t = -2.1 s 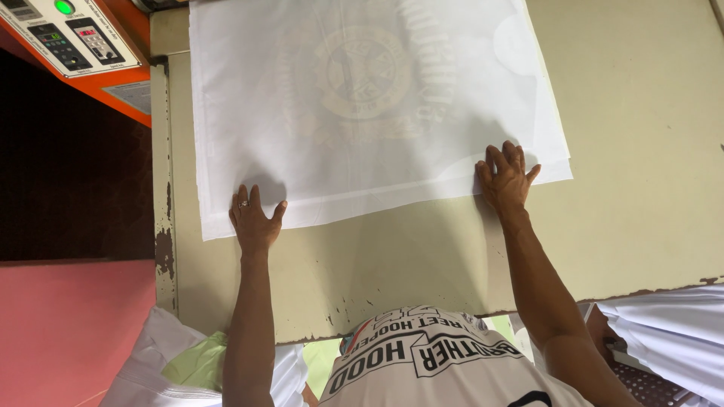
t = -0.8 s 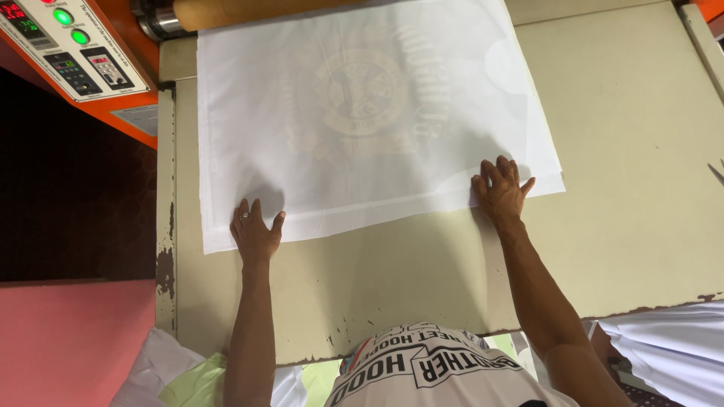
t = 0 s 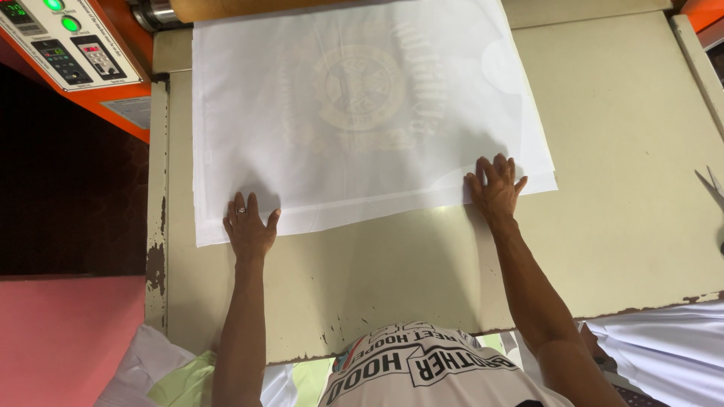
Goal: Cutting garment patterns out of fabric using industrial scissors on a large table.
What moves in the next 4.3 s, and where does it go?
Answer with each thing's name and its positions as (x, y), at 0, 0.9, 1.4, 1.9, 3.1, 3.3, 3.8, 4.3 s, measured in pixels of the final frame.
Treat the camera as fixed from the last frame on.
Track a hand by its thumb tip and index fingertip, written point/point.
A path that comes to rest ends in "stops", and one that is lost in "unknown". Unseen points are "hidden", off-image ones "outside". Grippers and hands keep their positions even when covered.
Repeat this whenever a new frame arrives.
left hand: (278, 210)/(252, 195) (266, 281)/(239, 273) (307, 306)/(293, 284) outside (607, 282)/(586, 254) (611, 282)/(588, 254) (609, 287)/(591, 261) (600, 284)/(586, 257)
right hand: (471, 174)/(481, 159) (498, 259)/(515, 238) (496, 256)/(515, 234) (502, 262)/(521, 240) outside outside (550, 372)/(547, 370) outside

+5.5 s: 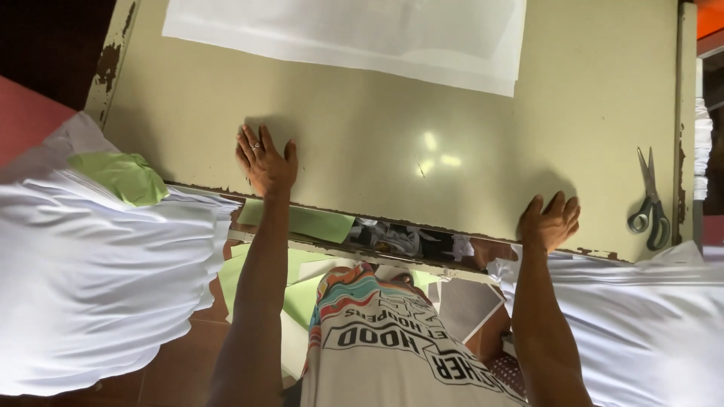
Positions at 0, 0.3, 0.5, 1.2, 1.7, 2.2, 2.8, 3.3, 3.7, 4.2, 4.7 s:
left hand: (294, 145)/(263, 130) (288, 141)/(250, 125) (291, 142)/(256, 127) (350, 189)/(338, 152) (422, 228)/(417, 193) (429, 255)/(442, 217) (426, 255)/(426, 220) (447, 246)/(435, 202) (435, 227)/(426, 202) (418, 249)/(419, 195) (361, 246)/(358, 209)
right hand: (538, 200)/(561, 195) (538, 199)/(573, 192) (534, 197)/(554, 188) (501, 200)/(528, 186) (426, 222)/(446, 191) (439, 250)/(453, 213) (461, 207)/(485, 184) (468, 232)/(478, 198) (484, 262)/(496, 223) (434, 227)/(461, 209) (401, 234)/(426, 212)

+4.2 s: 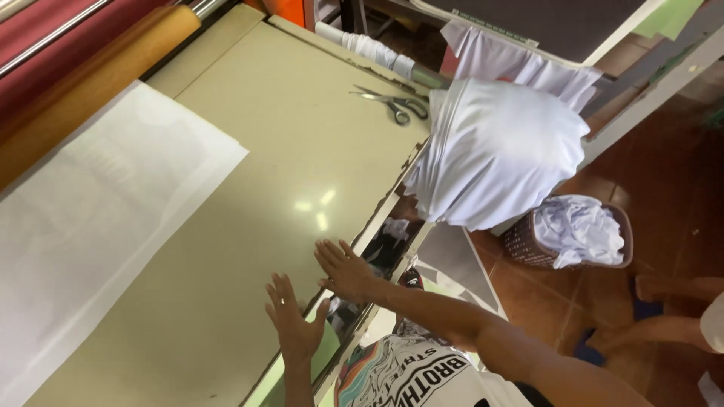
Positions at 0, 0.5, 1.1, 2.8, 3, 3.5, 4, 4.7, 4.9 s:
dark printed shirt-pattern transfer paper: (549, 20) (549, 20) (549, 20) (549, 20) (549, 20) outside outside outside outside
left hand: (327, 300)/(284, 276) (310, 346)/(273, 335) (300, 284)/(267, 279) (367, 208)/(340, 195) (352, 190)/(321, 190) (351, 186)/(325, 185) (350, 186)/(325, 185) (390, 157)/(370, 151) (475, 86)/(457, 91)
right hand: (314, 279)/(313, 245) (308, 310)/(297, 280) (338, 295)/(314, 278) (397, 190)/(375, 176) (419, 188)/(404, 182) outside outside (645, 2)/(678, 31) outside/(685, 30)

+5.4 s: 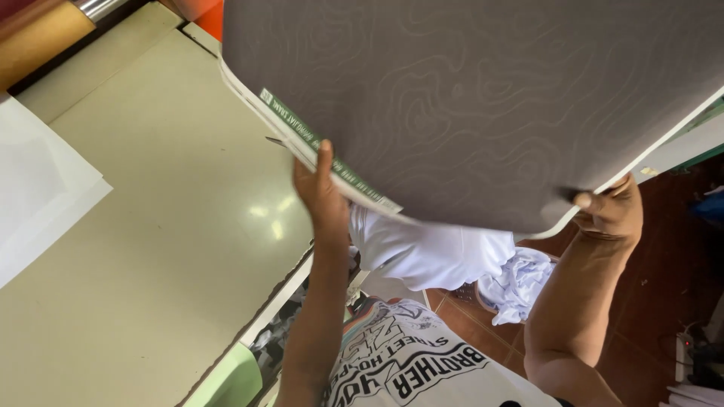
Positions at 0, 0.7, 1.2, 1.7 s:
dark printed shirt-pattern transfer paper: (464, 85) (177, 177) (23, 314) (95, 312)
left hand: (326, 144)/(315, 147) outside outside outside
right hand: (576, 197)/(579, 164) (414, 87)/(414, 77) (281, 199)/(282, 200) (271, 239)/(277, 235)

